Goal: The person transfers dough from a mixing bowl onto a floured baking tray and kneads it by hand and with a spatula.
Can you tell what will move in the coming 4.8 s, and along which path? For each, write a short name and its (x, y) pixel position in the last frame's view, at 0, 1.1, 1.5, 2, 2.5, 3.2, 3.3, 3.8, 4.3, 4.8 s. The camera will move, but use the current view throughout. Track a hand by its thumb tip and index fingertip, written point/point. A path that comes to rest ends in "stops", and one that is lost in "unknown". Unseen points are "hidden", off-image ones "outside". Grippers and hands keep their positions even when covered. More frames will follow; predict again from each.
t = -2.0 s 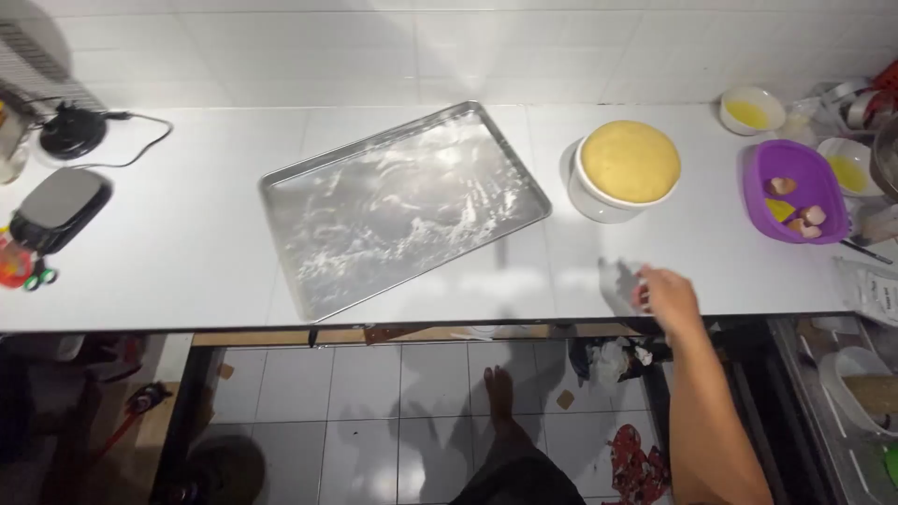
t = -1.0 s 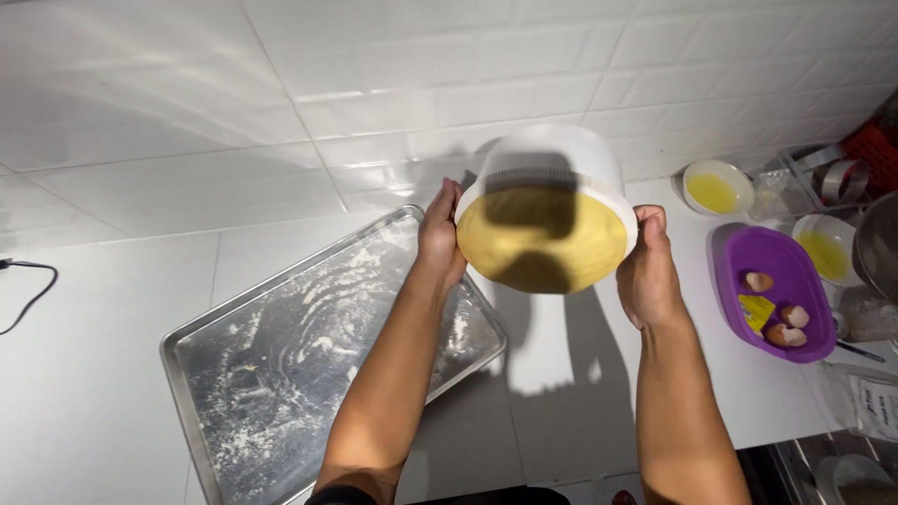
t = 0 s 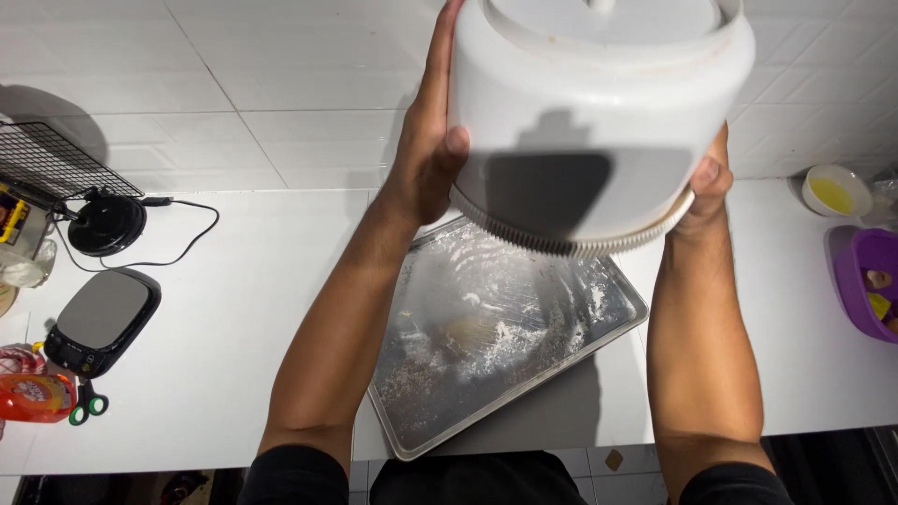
white mixing bowl: (589, 119) (597, 30) (602, 24) (568, 72) (598, 104) (636, 186) (638, 186) (610, 201) (630, 284) (736, 390)
large mass of yellow dough: hidden (559, 130) (565, 122) (526, 188) (521, 217) (490, 299) stops
small lump of leftover yellow dough: hidden hidden hidden hidden hidden hidden hidden (597, 256) (591, 313) (747, 393)
left hand: (454, 147)/(455, 5) outside outside/(454, 29) (446, 51)/outside (487, 67)/outside (495, 161)/(498, 51) (492, 154)/(512, 65) (489, 166)/(499, 139) (552, 285)/(567, 259) (690, 350)/(680, 355)
right hand: (690, 140)/(654, 66) outside outside/(668, 13) (739, 48)/(622, 38) (780, 86)/(668, 72) (801, 183)/(751, 131) (821, 180)/(761, 118) (788, 177)/(652, 182) (781, 241)/(682, 263) (796, 371)/(783, 380)

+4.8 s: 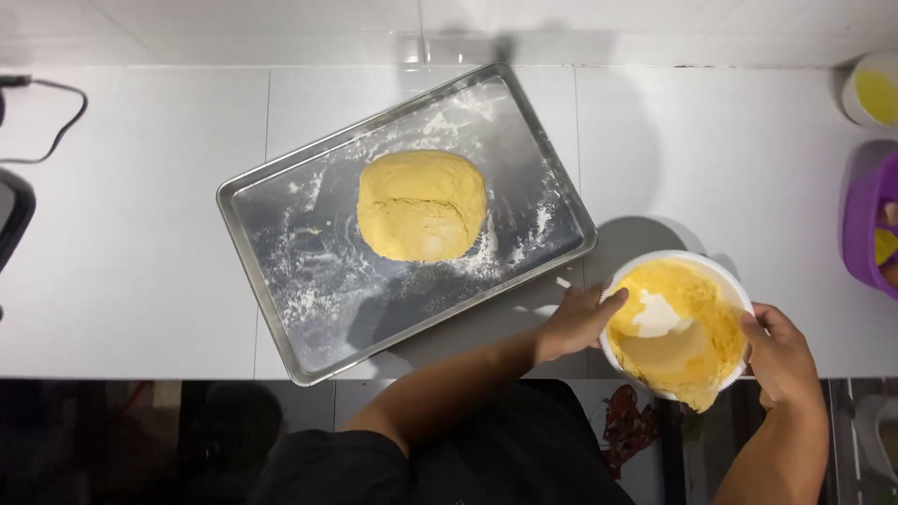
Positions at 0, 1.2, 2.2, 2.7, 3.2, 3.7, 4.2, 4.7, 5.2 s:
white mixing bowl: (676, 325) (695, 299) stops
large mass of yellow dough: (421, 205) (416, 205) (408, 214) (411, 221) (407, 224) (413, 230) (410, 229) (412, 226) (405, 230)
small lump of leftover yellow dough: (688, 330) (710, 294) stops
left hand: (623, 287)/(620, 285) (379, 188)/(378, 196) (401, 201)/(402, 182) (393, 223)/(394, 193) (391, 242)/(388, 206) (392, 247)/(392, 210) (378, 244)/(380, 210) (386, 256)/(390, 222) (379, 232)/(378, 200)
right hand: (751, 312)/(734, 318) (447, 181)/(451, 194) (400, 207)/(411, 184) (387, 236)/(394, 199) (381, 249)/(397, 201) (419, 248)/(443, 203) (360, 272)/(388, 219) (361, 267)/(387, 218) (416, 222)/(438, 188)

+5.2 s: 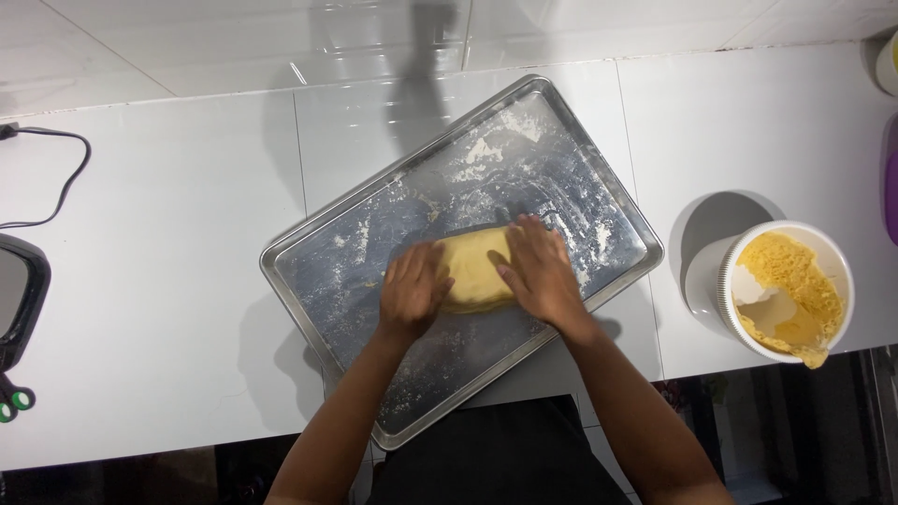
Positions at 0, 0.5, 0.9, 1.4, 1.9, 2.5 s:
left hand: (454, 279)/(440, 242) (469, 280)/(443, 263) (470, 278)/(451, 263) (455, 312)/(454, 298) (477, 278)/(460, 233) (490, 299)/(477, 249)
right hand: (494, 264)/(505, 222) (508, 276)/(532, 251) (508, 272)/(516, 244) (535, 283)/(522, 270) (482, 275)/(483, 222) (483, 299)/(486, 241)

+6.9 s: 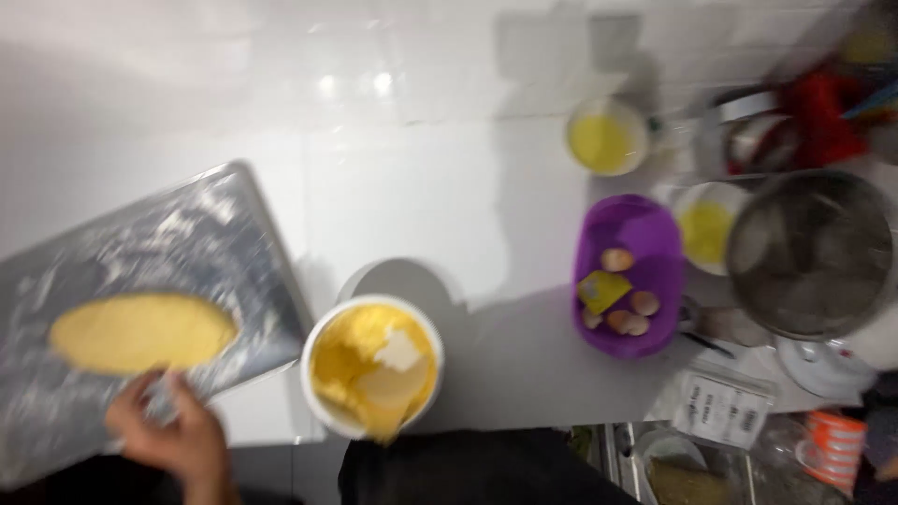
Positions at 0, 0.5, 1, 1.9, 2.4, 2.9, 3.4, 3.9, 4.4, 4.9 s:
white mixing bowl: (372, 368) (372, 368) (365, 382) (375, 373) (378, 370) (381, 368) (381, 375) (395, 369) (405, 390) (416, 398)
purple spatula with grey handle: hidden (477, 367) (427, 379) (336, 407) (344, 420) (365, 356) (382, 351) (396, 351) (449, 443) (449, 461)
small lump of leftover yellow dough: (362, 358) (362, 358) (364, 377) (365, 349) (332, 372) (350, 385) (361, 378) (388, 375) (416, 420) (416, 431)
left hand: (178, 371)/(163, 373) outside/(431, 492) (296, 445)/(299, 404) (303, 420)/(305, 386) (308, 419)/(307, 387) (310, 411)/(310, 382) (307, 392)/(308, 368) (324, 379)/(325, 364) (375, 419)/(370, 401) (385, 439)/(387, 417)

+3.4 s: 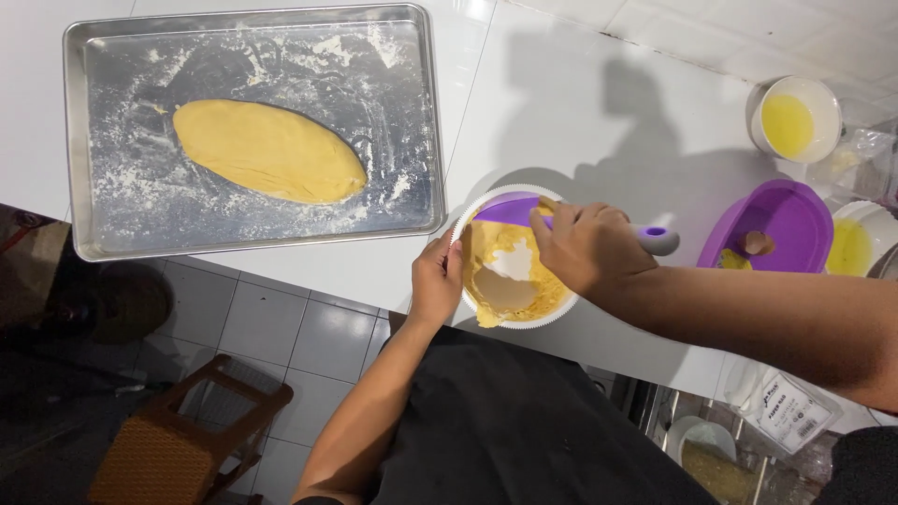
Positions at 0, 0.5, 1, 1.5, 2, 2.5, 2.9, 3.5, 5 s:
white mixing bowl: (518, 257) (534, 254) (556, 272) (575, 286) (573, 287) (564, 288) (563, 287) (570, 285) (593, 303)
purple spatula with grey handle: (564, 224) (586, 226) (605, 327) (598, 346) (533, 403) (607, 368) (657, 363) (636, 300) (643, 323)
small lump of leftover yellow dough: (498, 252) (529, 258) (542, 308) (542, 317) (527, 282) (542, 263) (536, 266) (530, 273) (513, 293)
left hand: (456, 245)/(458, 224) (483, 236)/(481, 224) (539, 285)/(543, 266) (540, 306)/(551, 287) (505, 285)/(521, 264) (491, 249)/(504, 235) (499, 246)/(506, 241) (504, 243)/(517, 232) (519, 271)/(530, 249)
right hand: (565, 234)/(563, 230) (581, 238)/(558, 220) (638, 352)/(612, 318) (613, 390)/(598, 349) (538, 401)/(524, 366) (619, 404)/(602, 360) (663, 399)/(622, 333) (637, 325)/(614, 282) (665, 371)/(620, 306)

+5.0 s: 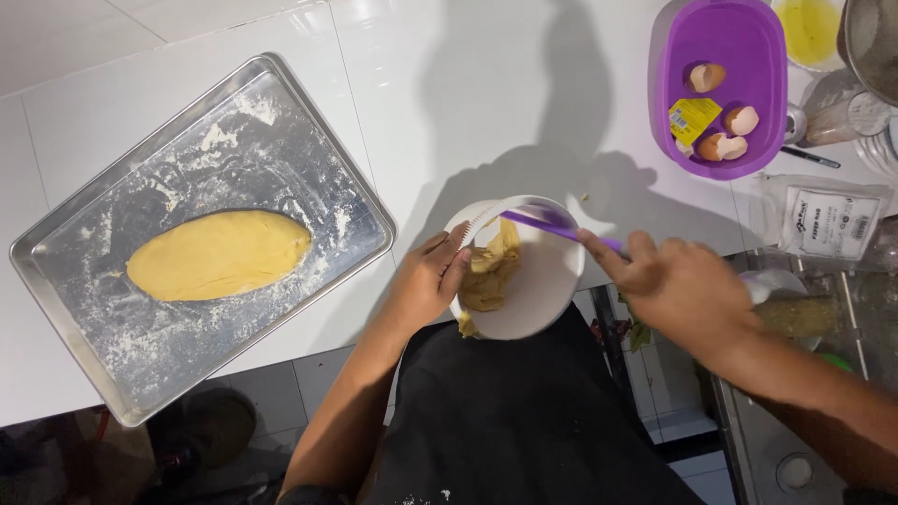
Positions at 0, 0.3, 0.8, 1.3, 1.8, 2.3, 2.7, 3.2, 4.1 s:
white mixing bowl: (514, 267) (511, 269) (521, 273) (508, 271) (496, 265) (503, 264) (494, 254) (507, 221) (507, 221)
purple spatula with grey handle: (603, 243) (610, 281) (625, 280) (657, 277) (580, 199) stops
small lump of leftover yellow dough: (488, 269) (485, 279) (498, 275) (488, 279) (482, 280) (471, 287) (529, 217) (332, 244) (166, 276)
left hand: (466, 256)/(469, 228) (465, 258)/(466, 231) (475, 265)/(476, 231) (453, 264)/(455, 233) (436, 266)/(435, 235) (444, 263)/(442, 233) (425, 254)/(423, 237) (335, 310)/(337, 284) (72, 495)/(83, 470)
right hand: (658, 271)/(581, 234) (668, 310)/(587, 263) (674, 309)/(615, 261) (711, 307)/(663, 259) (592, 219)/(605, 185) (484, 293)/(472, 289) (537, 253)/(525, 211) (369, 252)/(299, 221) (188, 336)/(156, 288)

